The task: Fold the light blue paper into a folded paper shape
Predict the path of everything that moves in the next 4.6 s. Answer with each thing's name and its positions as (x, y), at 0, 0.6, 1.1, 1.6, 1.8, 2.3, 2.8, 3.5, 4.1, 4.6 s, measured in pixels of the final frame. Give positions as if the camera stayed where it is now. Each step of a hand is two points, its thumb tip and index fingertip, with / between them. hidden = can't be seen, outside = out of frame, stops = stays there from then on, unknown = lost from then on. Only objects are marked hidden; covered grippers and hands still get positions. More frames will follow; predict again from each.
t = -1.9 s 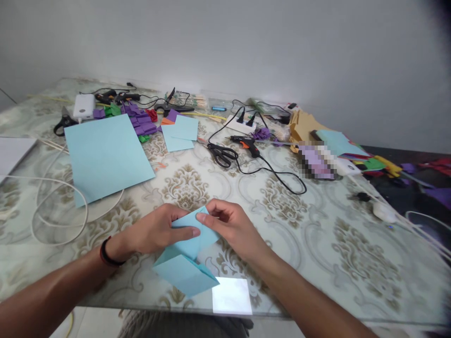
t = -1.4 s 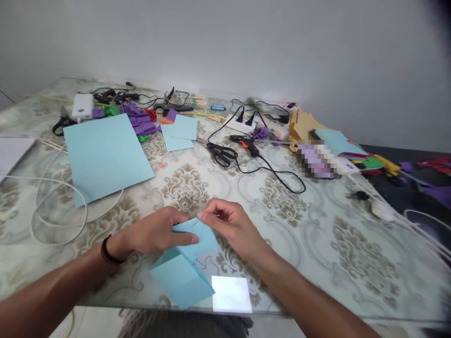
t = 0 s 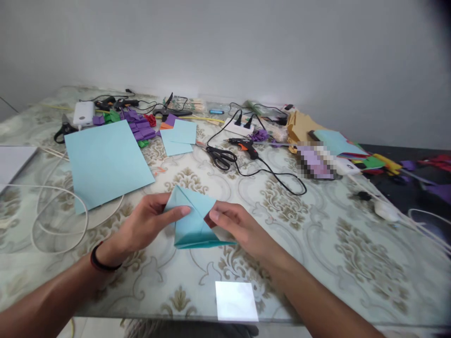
folded light blue paper: (194, 222) (192, 233) (193, 228) (192, 236) (191, 236) (188, 239) (181, 228) (192, 242) (182, 234) (192, 219)
left hand: (186, 207)/(182, 216) (194, 221)/(185, 222) (193, 223)/(182, 212) unknown
right hand: (207, 213)/(207, 224) (204, 224)/(206, 228) (200, 221)/(205, 227) (197, 224)/(200, 229) (198, 224)/(202, 232) (195, 228)/(201, 232) (198, 227)/(204, 230) (198, 223)/(200, 225) (200, 226)/(203, 227) (218, 206)/(213, 193)

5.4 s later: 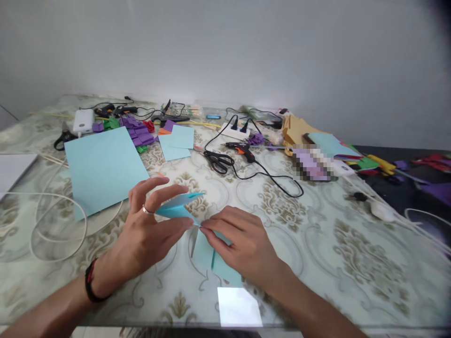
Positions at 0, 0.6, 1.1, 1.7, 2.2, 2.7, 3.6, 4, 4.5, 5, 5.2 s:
folded light blue paper: (199, 230) (199, 230) (210, 233) (210, 238) (202, 211) (201, 221) (201, 234) (194, 218) (191, 213) (190, 213) (187, 223)
left hand: (184, 218)/(192, 225) (182, 220)/(187, 230) (167, 204)/(173, 208) (178, 207)/(175, 202) (165, 187)/(165, 186) unknown
right hand: (204, 226)/(201, 232) (207, 228)/(204, 241) (218, 221)/(215, 230) (216, 212)/(209, 218) (231, 214)/(222, 199) (213, 216)/(216, 209) (212, 235)/(205, 241) (236, 215)/(231, 225) (223, 217)/(218, 222) (222, 218)/(218, 222) (207, 227)/(205, 229)

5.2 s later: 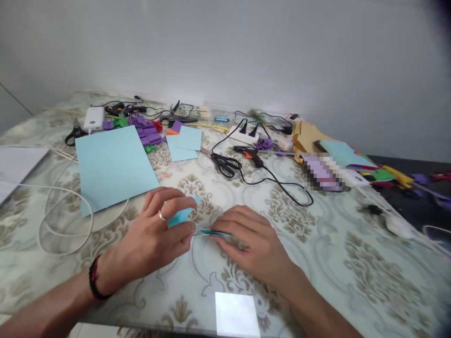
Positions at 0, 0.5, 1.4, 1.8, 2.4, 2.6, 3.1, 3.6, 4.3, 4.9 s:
folded light blue paper: (194, 225) (197, 228) (210, 215) (208, 230) (207, 222) (207, 220) (210, 226) (210, 223) (212, 208) (214, 211)
left hand: (187, 223)/(191, 231) (191, 229)/(195, 238) (179, 212)/(182, 200) (191, 218)/(190, 221) (174, 201)/(171, 216) (173, 200)/(173, 215) (182, 208)/(179, 177) (178, 208)/(187, 204) (183, 208)/(186, 191) (182, 200)/(172, 200)
right hand: (214, 232)/(212, 233) (210, 236)/(208, 243) (230, 220)/(228, 226) (219, 226)/(219, 228) (241, 220)/(230, 219) (235, 218)/(230, 219) (243, 225)/(239, 231) (244, 225)/(239, 214) (249, 200)/(240, 203) (233, 228)/(237, 194)

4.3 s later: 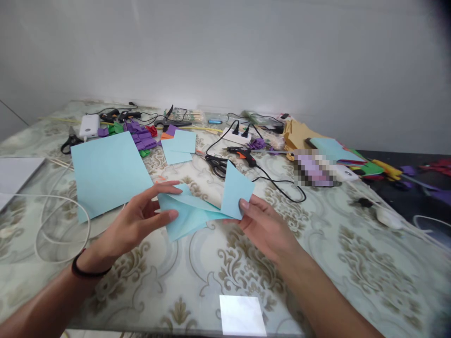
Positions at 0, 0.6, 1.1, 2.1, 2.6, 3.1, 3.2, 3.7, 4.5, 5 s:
folded light blue paper: (204, 208) (207, 211) (203, 196) (203, 216) (212, 249) (199, 248) (199, 249) (191, 214) (205, 240) (211, 242)
left hand: (177, 210)/(179, 194) (176, 202)/(167, 203) (173, 198)/(168, 193) (172, 207)/(178, 206) (183, 221)/(192, 219) (188, 231)/(195, 239) (188, 231)/(194, 240) (168, 206)/(171, 217) (187, 226)/(190, 235) (181, 224)/(185, 234)
right hand: (239, 199)/(231, 203) (224, 226)/(228, 194) (223, 217)/(232, 184) (249, 194)/(233, 192) (212, 228)/(213, 233) (205, 236)/(198, 244) (207, 236)/(200, 245) (234, 216)/(232, 224) (206, 234)/(205, 237) (214, 232)/(211, 241)

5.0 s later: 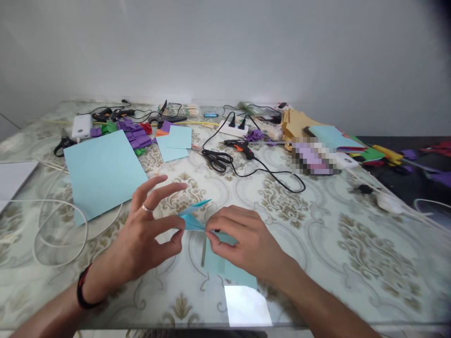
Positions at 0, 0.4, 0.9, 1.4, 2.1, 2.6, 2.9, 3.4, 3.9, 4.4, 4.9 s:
folded light blue paper: (208, 238) (214, 235) (206, 242) (187, 222) (183, 208) (187, 221) (192, 216) (189, 202) (187, 205) (200, 238) (196, 250)
left hand: (177, 222)/(181, 232) (164, 213)/(168, 218) (179, 217)/(182, 213) (171, 210)/(168, 178) (157, 199)/(171, 191) (164, 209)/(178, 202) (173, 241)/(179, 207) (167, 209)/(170, 196) (171, 218)/(167, 188) (175, 238)/(194, 217) (179, 246)/(199, 237)
right hand: (210, 227)/(207, 237) (219, 224)/(218, 231) (221, 217)/(210, 211) (210, 230)/(201, 233) (220, 219)/(231, 167) (217, 230)/(203, 226) (222, 220)/(211, 214) (219, 206)/(216, 203) (217, 207)/(217, 207) (220, 227)/(219, 230) (209, 237)/(209, 237)

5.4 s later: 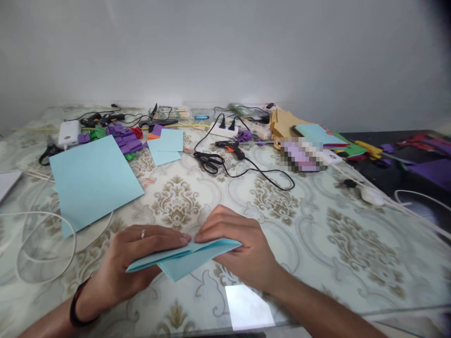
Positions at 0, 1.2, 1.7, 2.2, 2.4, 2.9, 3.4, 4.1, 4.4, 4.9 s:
folded light blue paper: (183, 257) (174, 260) (180, 252) (183, 257) (184, 245) (192, 249) (183, 241) (154, 265) (127, 209) (158, 156)
right hand: (197, 245)/(193, 246) (212, 243)/(214, 229) (224, 230)/(224, 232) (216, 228)/(213, 233) (218, 217)/(212, 222) (221, 218)/(221, 211) (215, 211)/(215, 220) (184, 214)/(180, 224) (172, 99)/(159, 107) (191, 87)/(189, 96)

